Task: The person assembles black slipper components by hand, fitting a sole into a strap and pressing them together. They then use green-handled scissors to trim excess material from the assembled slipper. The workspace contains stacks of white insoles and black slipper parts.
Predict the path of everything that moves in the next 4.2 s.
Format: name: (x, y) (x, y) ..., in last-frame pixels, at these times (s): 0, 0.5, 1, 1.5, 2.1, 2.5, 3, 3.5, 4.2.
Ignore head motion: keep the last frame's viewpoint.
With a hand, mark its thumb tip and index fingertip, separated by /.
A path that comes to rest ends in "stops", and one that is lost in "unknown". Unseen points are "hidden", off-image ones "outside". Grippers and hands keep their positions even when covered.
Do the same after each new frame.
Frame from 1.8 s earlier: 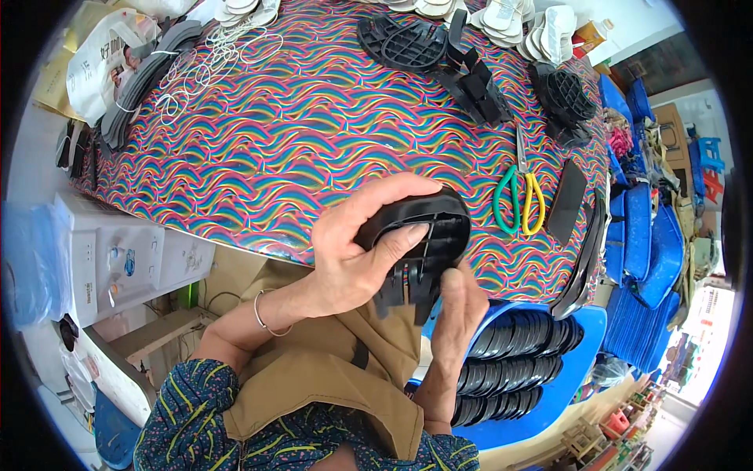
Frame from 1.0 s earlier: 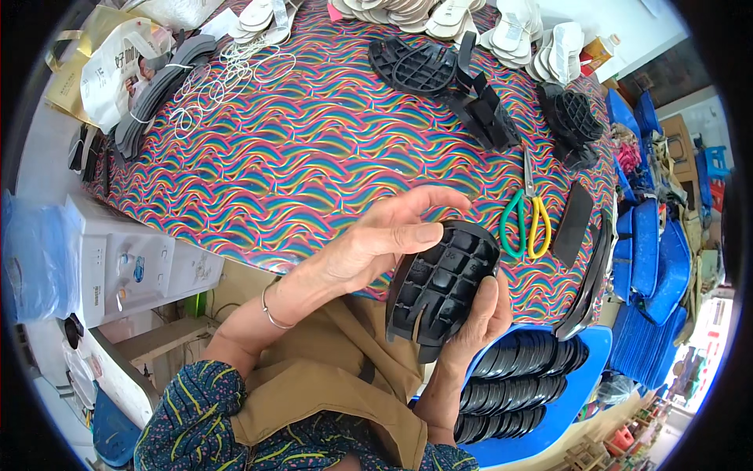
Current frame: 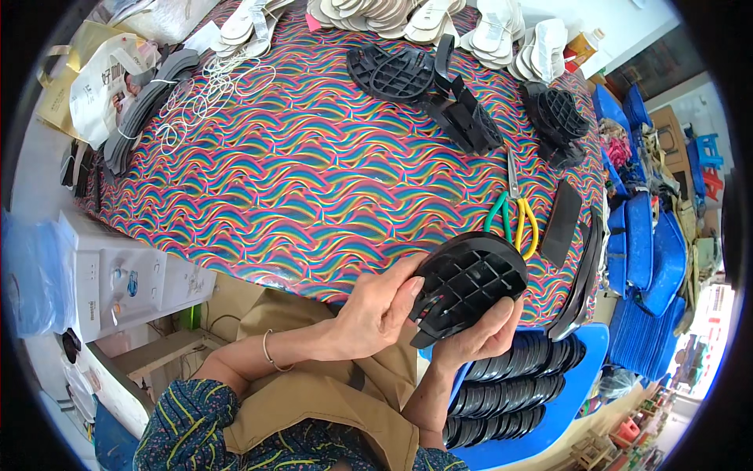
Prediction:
black plastic platform sole piece: (467, 283) (448, 287) (439, 291) (424, 281) (401, 317) (409, 295) (413, 272) (425, 266) (428, 252)
left hand: (422, 281)/(432, 253) (429, 261)/(433, 241) (431, 257)/(433, 234) (432, 285)/(445, 216) (411, 326)/(455, 244) (421, 304)/(452, 221) (427, 279)/(435, 200) (431, 267)/(429, 194) (431, 253)/(425, 181)
right hand: (512, 301)/(501, 268) (490, 295)/(478, 267) (479, 292)/(471, 263) (466, 293)/(454, 265) (439, 283)/(430, 278) (475, 276)/(454, 249) (464, 260)/(466, 228) (465, 242)/(465, 212) (460, 257)/(477, 212)

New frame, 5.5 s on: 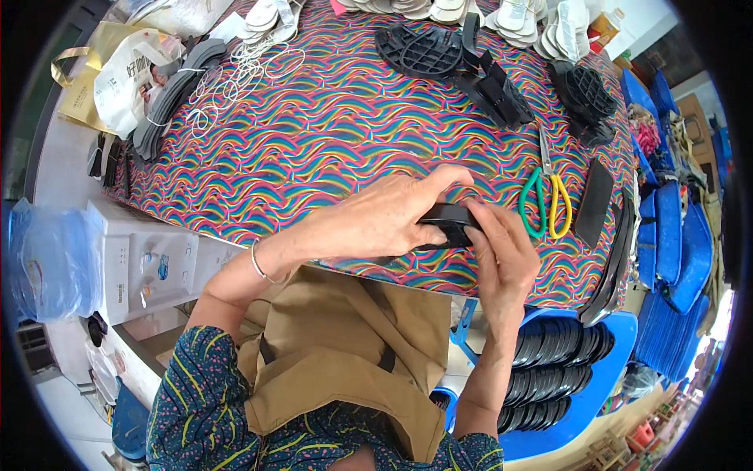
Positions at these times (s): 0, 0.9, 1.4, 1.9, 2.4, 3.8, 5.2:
black plastic platform sole piece: (445, 226) (443, 232) (441, 233) (444, 228) (449, 224) (453, 208) (447, 268)
left hand: (440, 238)/(463, 185) (437, 235)/(444, 182) (427, 233)/(444, 214) (426, 224)/(433, 205) (420, 217)/(417, 202) (431, 217)/(461, 192) (429, 285)/(464, 292)
right hand: (471, 234)/(475, 207) (449, 252)/(461, 221) (443, 249)/(461, 227) (446, 240)/(454, 215) (454, 227)/(461, 203) (472, 221)/(478, 201) (498, 246)/(462, 241)

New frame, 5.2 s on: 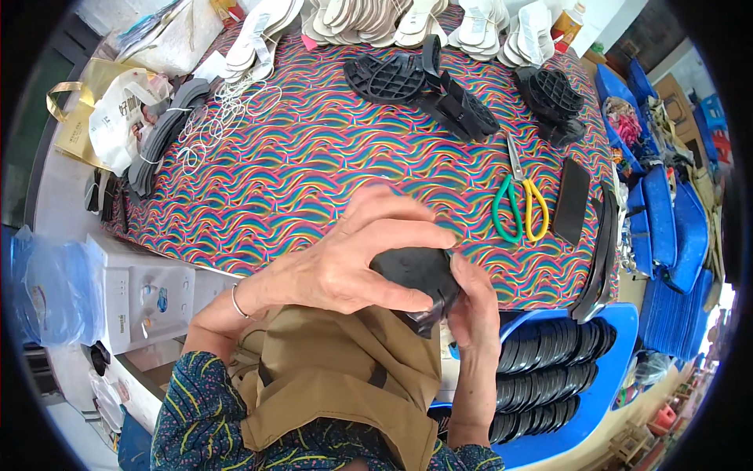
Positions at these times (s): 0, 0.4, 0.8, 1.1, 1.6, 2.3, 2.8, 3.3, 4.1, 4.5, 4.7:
black plastic platform sole piece: (420, 280) (458, 246) (452, 247) (434, 251) (427, 260) (419, 275) (414, 279) (398, 267) (297, 242) (263, 211) (256, 207)
left hand: (401, 297)/(433, 300) (402, 240)/(423, 224) (407, 243)/(409, 257) (404, 214)/(423, 224) (406, 219)/(415, 225) (392, 234)/(408, 237) (382, 266)/(419, 235) (366, 269)/(410, 218) (279, 192)/(345, 174) (254, 181)/(316, 147) (247, 175)/(305, 142)
right hand: (470, 255)/(436, 254) (488, 286)/(475, 264) (472, 290)/(465, 270) (464, 287)/(453, 270) (474, 280)/(459, 261) (466, 265)/(445, 255) (468, 263)/(441, 255) (448, 265)/(428, 246) (365, 236)/(351, 204) (345, 188)/(332, 179) (332, 175)/(319, 171)

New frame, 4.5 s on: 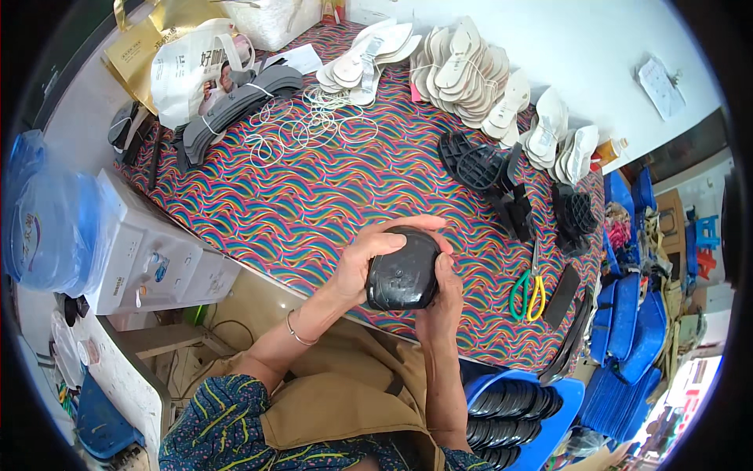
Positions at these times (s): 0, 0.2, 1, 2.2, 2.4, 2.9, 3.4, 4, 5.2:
black plastic platform sole piece: (404, 268) (400, 264) (410, 238) (283, 208) stops
tied bundle of gray strips: (235, 106) (235, 106) (235, 106) (235, 106) (236, 102) (233, 90) (347, 142) (402, 209) (397, 248)
left hand: (396, 238)/(440, 224) (388, 228)/(432, 216) (389, 197)/(421, 188) (257, 124)/(251, 102) (233, 122)/(232, 93) (229, 100)/(238, 89) (327, 166)/(353, 136) (419, 220)/(396, 178) (409, 270)/(395, 216)
right hand: (443, 259)/(423, 242) (439, 247)/(417, 232) (406, 266)/(435, 236) (436, 279)/(436, 272) (434, 278)/(434, 271) (434, 276)/(432, 270) (421, 263)/(420, 248) (403, 253)/(428, 217) (502, 250)/(501, 247)

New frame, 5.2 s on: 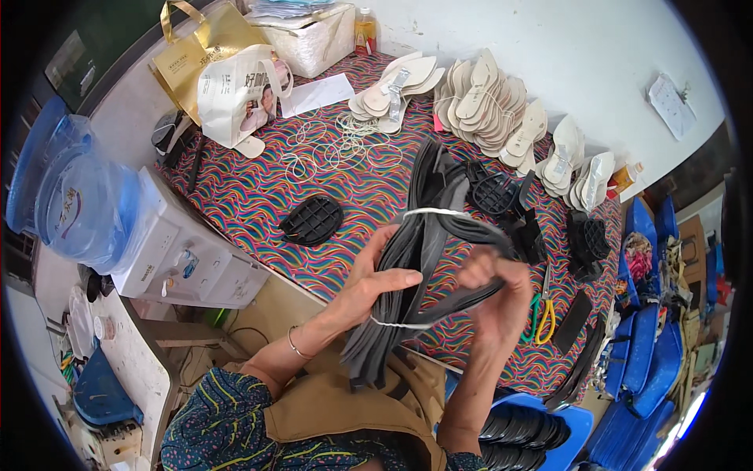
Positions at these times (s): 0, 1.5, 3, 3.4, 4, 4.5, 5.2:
tied bundle of gray strips: (411, 259) (283, 135) stops
small stack of curved gray strips: (500, 268) (477, 283) (441, 288) (431, 282) (441, 291) (472, 308) (451, 309)
green and yellow handled scissors: (544, 300) (544, 300) (504, 333) (464, 321) (476, 311) (514, 310) (496, 334)
left hand: (418, 277)/(412, 232) (396, 226)/(403, 234) (451, 289)/(462, 267) (443, 288)/(452, 266) (448, 304)/(460, 286) (469, 321)/(475, 284) (468, 314)/(474, 295)
right hand: (503, 264)/(503, 262) (466, 306)/(471, 295) (483, 356)/(497, 324) (433, 342)/(481, 316) (452, 323)/(491, 306) (486, 322)/(521, 307) (474, 349)/(508, 323)

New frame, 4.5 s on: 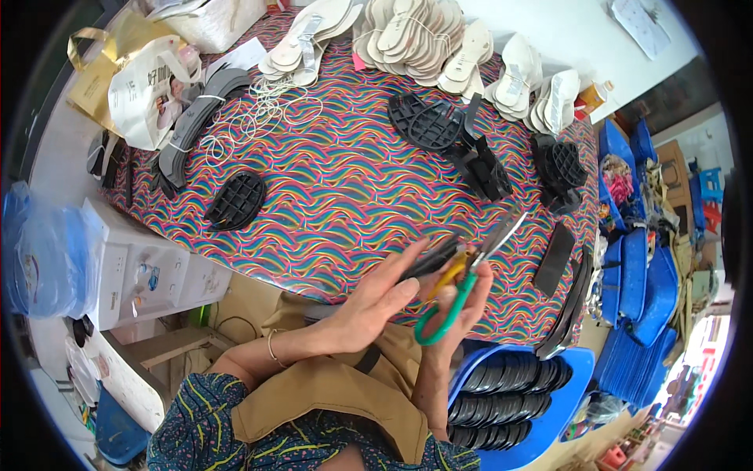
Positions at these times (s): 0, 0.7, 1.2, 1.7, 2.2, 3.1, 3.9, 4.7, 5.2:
small stack of curved gray strips: (419, 268) (396, 272) (399, 271) (396, 273) (400, 255) (409, 266) (397, 268) (312, 170) (430, 242)
green and yellow handled scissors: (468, 268) (455, 295) (435, 296) (510, 260) (525, 248) (526, 255) stops
left hand: (416, 286)/(419, 238) (415, 276)/(422, 250) (407, 292)/(412, 256) (410, 277)/(423, 255) (415, 214)/(445, 220) (407, 220)/(430, 235) (411, 215)/(418, 228) (273, 91)/(291, 93) (422, 170)/(455, 186)
right hand: (440, 282)/(483, 257) (438, 309)/(472, 276) (420, 311)/(446, 275) (497, 272)/(529, 256) (500, 263)/(524, 250) (449, 237)/(462, 232) (422, 237)/(427, 240) (410, 416)/(412, 412) (427, 341)/(468, 298)

